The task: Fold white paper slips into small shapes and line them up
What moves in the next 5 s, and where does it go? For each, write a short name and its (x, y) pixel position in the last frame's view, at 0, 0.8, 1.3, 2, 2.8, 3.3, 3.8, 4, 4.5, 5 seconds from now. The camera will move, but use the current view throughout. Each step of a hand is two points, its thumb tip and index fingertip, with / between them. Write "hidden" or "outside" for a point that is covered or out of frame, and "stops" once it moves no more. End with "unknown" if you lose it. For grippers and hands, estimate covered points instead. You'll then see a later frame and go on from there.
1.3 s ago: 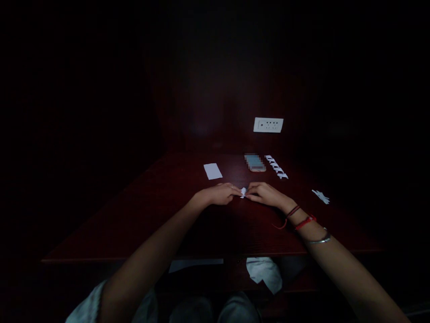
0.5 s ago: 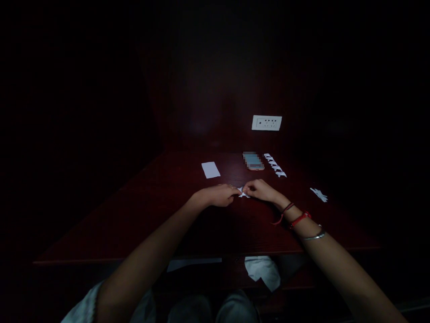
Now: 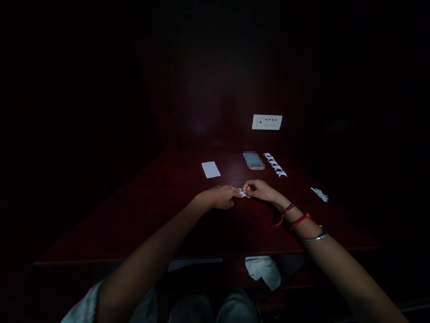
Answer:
right hand: (247, 194)/(243, 192) (248, 195)/(246, 192) (254, 196)/(247, 201) (256, 195)/(247, 190) (254, 198)/(247, 192) (247, 192)/(245, 194) (245, 190)/(246, 192) stops

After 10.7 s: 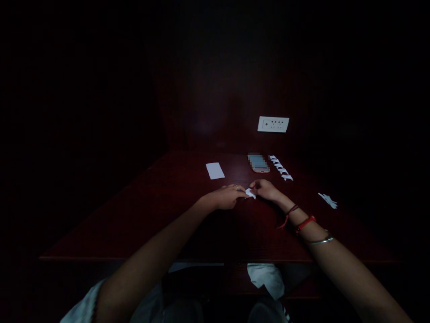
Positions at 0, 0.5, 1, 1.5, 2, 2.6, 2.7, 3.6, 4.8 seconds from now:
left hand: (235, 200)/(251, 198) (235, 199)/(250, 199) (239, 201)/(252, 199) (240, 200)/(253, 199) (240, 198)/(253, 197) (243, 198)/(253, 197) (244, 198)/(253, 196) (239, 199)/(251, 199) (238, 200)/(252, 199)
right hand: (252, 192)/(250, 189) (253, 192)/(248, 184) (254, 192)/(251, 188) (255, 194)/(251, 194) (257, 194)/(252, 197) (258, 196)/(252, 196) (257, 196)/(254, 196) (262, 194)/(251, 194) (262, 195)/(250, 193)

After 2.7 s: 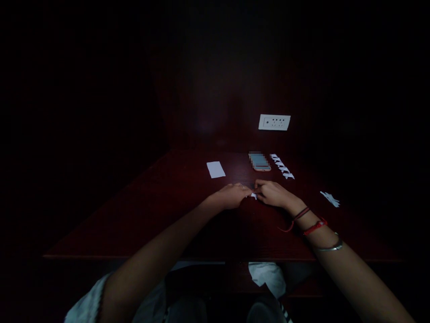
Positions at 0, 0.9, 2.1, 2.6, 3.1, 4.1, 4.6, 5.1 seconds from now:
left hand: (245, 197)/(254, 195) (240, 198)/(252, 198) (239, 199)/(254, 198) (238, 199)/(253, 198) (240, 193)/(249, 188) (235, 180)/(232, 184) (234, 182)/(233, 185) (238, 182)/(237, 184)
right hand: (259, 195)/(255, 195) (263, 193)/(252, 193) (263, 194)/(251, 192) (262, 194)/(252, 195) (258, 196)/(253, 190) (249, 198)/(249, 177) (259, 197)/(253, 176) (260, 197)/(254, 176)

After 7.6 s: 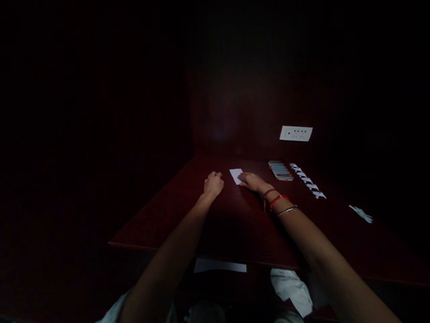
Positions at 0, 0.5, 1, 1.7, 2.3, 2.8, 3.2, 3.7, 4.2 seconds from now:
rectangular white paper slip: (237, 176) (238, 176) (236, 175) (241, 174) (236, 178) (265, 186) (272, 200) (269, 198) (275, 197)
left hand: (222, 180)/(222, 177) (225, 182)/(226, 179) (227, 181)/(229, 179) (228, 177)/(228, 168) (225, 179)/(224, 172) (248, 187)/(249, 171) (255, 201)/(262, 191) (253, 196)/(254, 189) (259, 199)/(261, 199)
right hand: (241, 185)/(238, 179) (243, 177)/(242, 178) (243, 179)/(239, 176) (248, 172)/(250, 170) (240, 176)/(241, 177) (279, 182)/(278, 183) (286, 201)/(284, 197) (281, 205)/(272, 191) (279, 202)/(272, 188)

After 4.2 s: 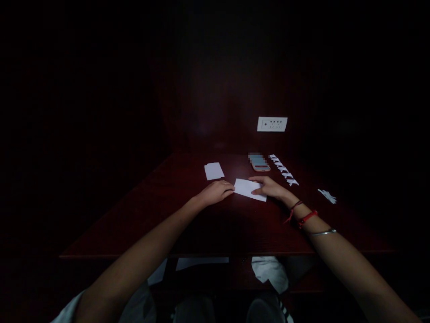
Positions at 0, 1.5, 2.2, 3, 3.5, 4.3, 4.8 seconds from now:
rectangular white paper slip: (250, 189) (254, 197) stops
right hand: (254, 193)/(248, 180) (255, 189)/(247, 187) (253, 188)/(245, 186) (254, 193)/(244, 191) (253, 193)/(245, 192) stops

